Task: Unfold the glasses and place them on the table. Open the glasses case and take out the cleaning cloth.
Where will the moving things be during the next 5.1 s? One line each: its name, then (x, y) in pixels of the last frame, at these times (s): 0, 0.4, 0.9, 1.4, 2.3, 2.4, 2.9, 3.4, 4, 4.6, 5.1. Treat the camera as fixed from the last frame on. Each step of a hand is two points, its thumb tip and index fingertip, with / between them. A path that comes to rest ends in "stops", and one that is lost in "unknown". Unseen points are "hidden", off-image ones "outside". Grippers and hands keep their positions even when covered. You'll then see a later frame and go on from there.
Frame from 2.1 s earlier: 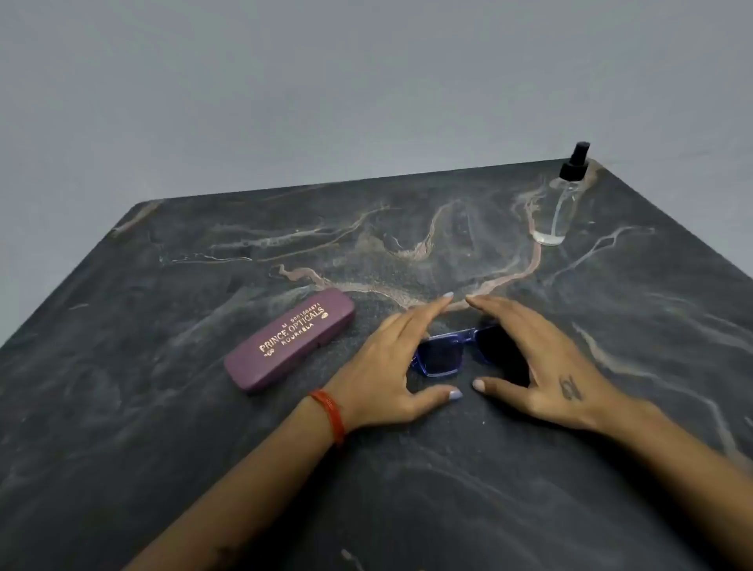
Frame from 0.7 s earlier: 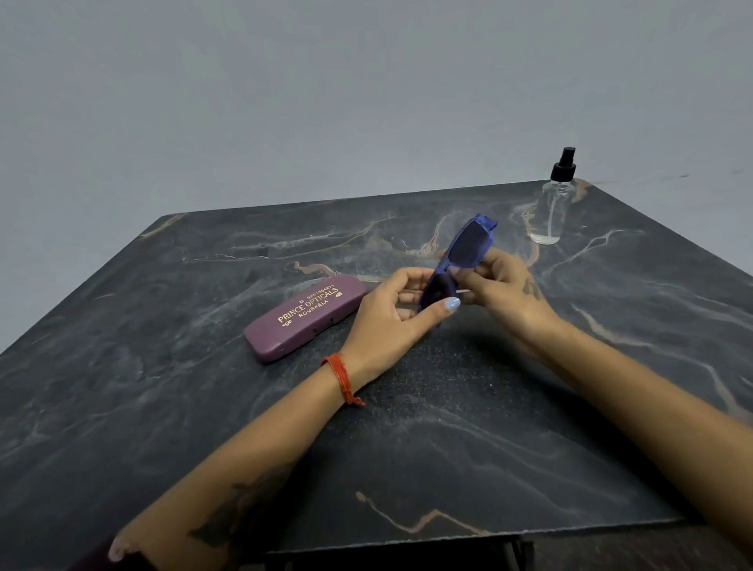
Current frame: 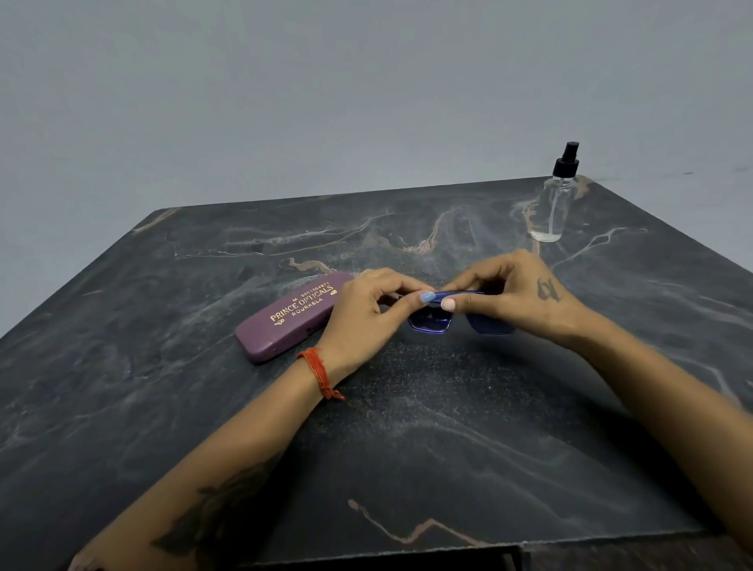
blue sunglasses: (459, 308) (459, 314) (451, 306) (450, 304) (466, 333) stops
purple glasses case: (294, 316) (294, 316) (294, 316) (294, 316) (294, 316) (294, 316) (294, 316) (294, 316) (283, 320) (271, 321) (268, 321)
left hand: (430, 291)/(434, 289) (421, 299)/(426, 296) (411, 274)/(416, 277) (401, 291)/(402, 270) (418, 338)/(419, 313) (419, 339)/(420, 315) (409, 354)/(402, 291) (345, 335)/(328, 273) (307, 355)/(286, 270) (289, 349)/(280, 298) (281, 345)/(277, 296)
right hand: (441, 300)/(436, 295) (479, 298)/(452, 298) (499, 306)/(469, 288) (519, 293)/(517, 272) (532, 336)/(527, 314) (530, 334)/(523, 316) (544, 354)/(540, 333) (348, 371)/(335, 339) (298, 331)/(291, 279) (289, 323)/(298, 298) (296, 319)/(303, 302)

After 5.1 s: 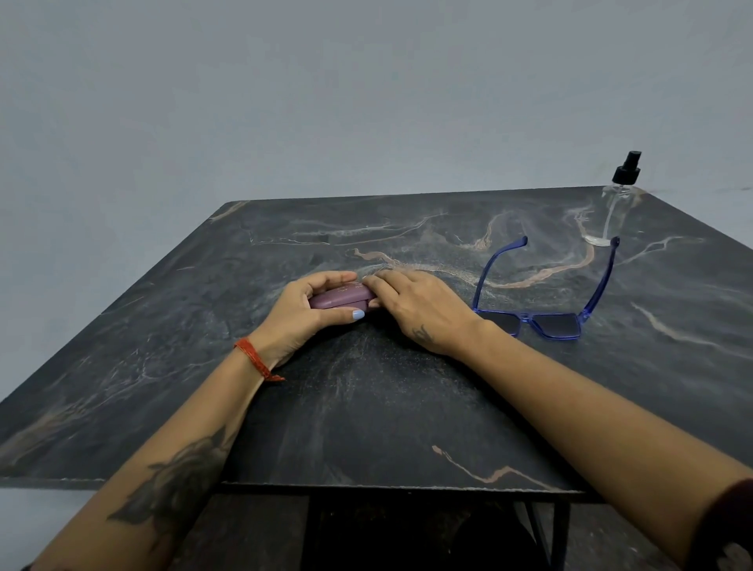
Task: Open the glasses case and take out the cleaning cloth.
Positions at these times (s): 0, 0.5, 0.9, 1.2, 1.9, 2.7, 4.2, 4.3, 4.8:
purple glasses case: (351, 297) (349, 296) (350, 298) (356, 298) (364, 293) (359, 290) (357, 290) (356, 292) (367, 297)
yellow cleaning cloth: hidden hidden hidden (355, 307) (355, 307) (350, 315) (368, 307) (369, 308) (392, 296)
left hand: (360, 318)/(357, 276) (360, 315)/(357, 275) (366, 323)/(358, 275) (370, 332)/(350, 263) (359, 291)/(350, 270) (328, 263)/(339, 264) (357, 310)/(358, 285) (356, 316)/(361, 289) (402, 305)/(399, 287)
right hand: (376, 296)/(377, 284) (379, 293)/(378, 283) (376, 293)/(373, 281) (370, 277)/(372, 268) (372, 298)/(381, 285) (373, 291)/(374, 281) (392, 291)/(390, 282) (393, 294)/(390, 283) (405, 290)/(404, 281)

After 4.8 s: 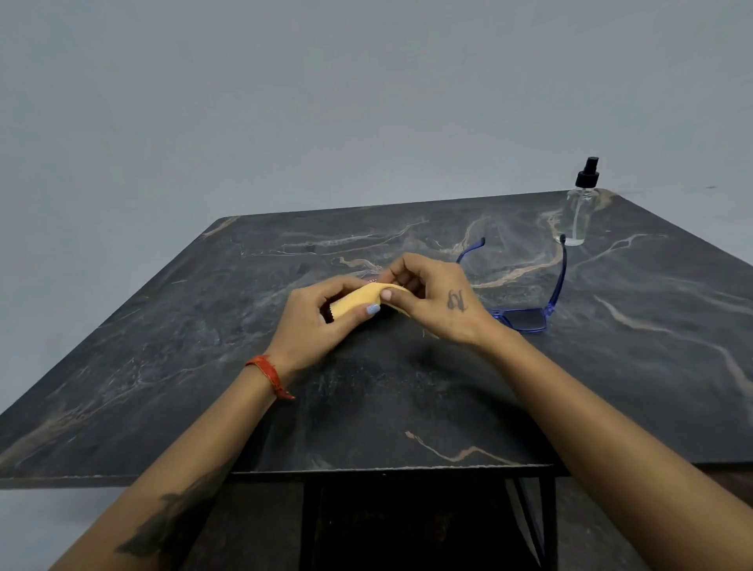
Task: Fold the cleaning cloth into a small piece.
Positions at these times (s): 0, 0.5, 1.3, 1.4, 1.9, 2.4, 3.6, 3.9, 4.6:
yellow cleaning cloth: (367, 297) (438, 326) (454, 354) (453, 355) (453, 360) (442, 359) (438, 356) (424, 369) (424, 371)
left hand: (376, 305)/(375, 289) (406, 325)/(408, 323) (412, 339)/(418, 340) (410, 335)/(415, 336) (418, 368)/(432, 338) (416, 368)/(423, 340) (414, 356)/(420, 327) (401, 352)/(414, 321) (417, 361)/(421, 346)
right hand: (381, 291)/(379, 283) (462, 327)/(456, 322) (491, 328)/(487, 341) (486, 318)/(490, 332) (480, 360)/(488, 350) (447, 331)/(462, 308) (461, 335)/(442, 318) (409, 368)/(411, 343) (419, 370)/(414, 355)

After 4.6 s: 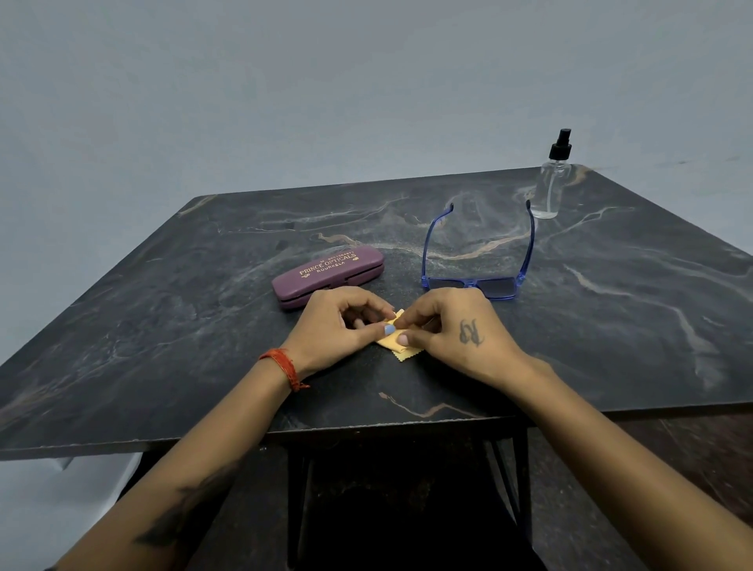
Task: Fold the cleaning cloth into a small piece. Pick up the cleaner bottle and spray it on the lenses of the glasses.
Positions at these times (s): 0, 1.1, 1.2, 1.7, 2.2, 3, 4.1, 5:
blue sunglasses: (472, 284) (472, 284) (472, 284) (472, 284) (472, 284) (472, 284) (472, 284) (445, 226)
clear spray bottle with black nozzle: (553, 177) (553, 177) (553, 177) (553, 177) (571, 178) (611, 247) (585, 260) (534, 235)
left hand: (391, 327)/(395, 313) (624, 213)/(604, 179) (619, 192)/(593, 165) (566, 179)/(533, 177) (574, 186)/(557, 183) (602, 270)/(586, 244) (444, 275)/(427, 230) (412, 242)/(412, 225)
right hand: (394, 336)/(389, 322) (603, 211)/(605, 196) (600, 192)/(606, 177) (555, 183)/(586, 155) (562, 194)/(573, 179) (584, 261)/(611, 240) (561, 276)/(587, 253) (533, 222)/(512, 221)

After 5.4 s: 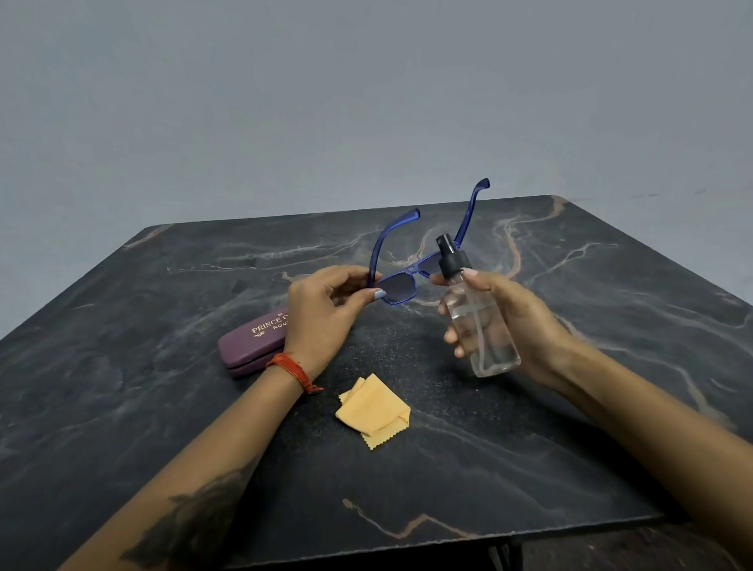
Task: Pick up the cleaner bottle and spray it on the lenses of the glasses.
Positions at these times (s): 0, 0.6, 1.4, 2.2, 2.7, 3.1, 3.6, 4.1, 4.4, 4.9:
clear spray bottle with black nozzle: (475, 312) (488, 318) (464, 314) (462, 313) (481, 306) (510, 291) (504, 293) (512, 291) (533, 283) (551, 265)
right hand: (464, 274)/(429, 282) (440, 301)/(475, 215) (449, 322)/(439, 251) (446, 317)/(435, 243) (456, 304)/(466, 231) (489, 280)/(503, 213) (486, 291)/(492, 219) (486, 285)/(503, 215) (515, 285)/(548, 204) (523, 263)/(569, 201)

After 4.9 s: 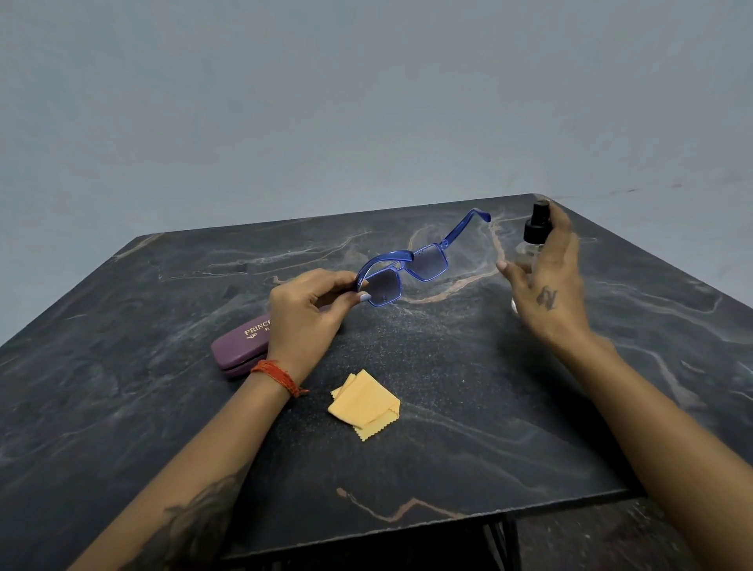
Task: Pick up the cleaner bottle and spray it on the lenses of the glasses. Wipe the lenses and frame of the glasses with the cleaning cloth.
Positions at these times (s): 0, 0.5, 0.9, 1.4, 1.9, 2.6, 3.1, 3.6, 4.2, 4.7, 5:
blue sunglasses: (405, 266) (399, 270) (397, 270) (400, 276) (404, 271) (401, 279) (395, 281) (397, 280) (399, 282) (397, 285) (403, 284)
yellow cleaning cloth: (365, 404) (365, 404) (365, 404) (360, 402) (380, 296) (384, 294) (378, 297) (382, 296) (386, 300) (384, 310) (393, 307)
left hand: (363, 290)/(358, 275) (359, 289)/(356, 275) (360, 290)/(357, 276) (363, 294)/(357, 280) (365, 296)/(360, 275) (372, 307)/(364, 274) (370, 304)/(364, 277) (369, 299)/(363, 273) (369, 302)/(361, 281) (368, 308)/(362, 287) (370, 308)/(365, 289)
right hand: (503, 259)/(543, 198) (514, 256)/(573, 202) (381, 345)/(380, 300) (355, 398)/(350, 391) (384, 285)/(373, 276) (385, 296)/(378, 281) (377, 306)/(368, 286) (380, 304)/(374, 284) (382, 308)/(380, 292) (382, 312)/(369, 295) (382, 320)/(388, 307)

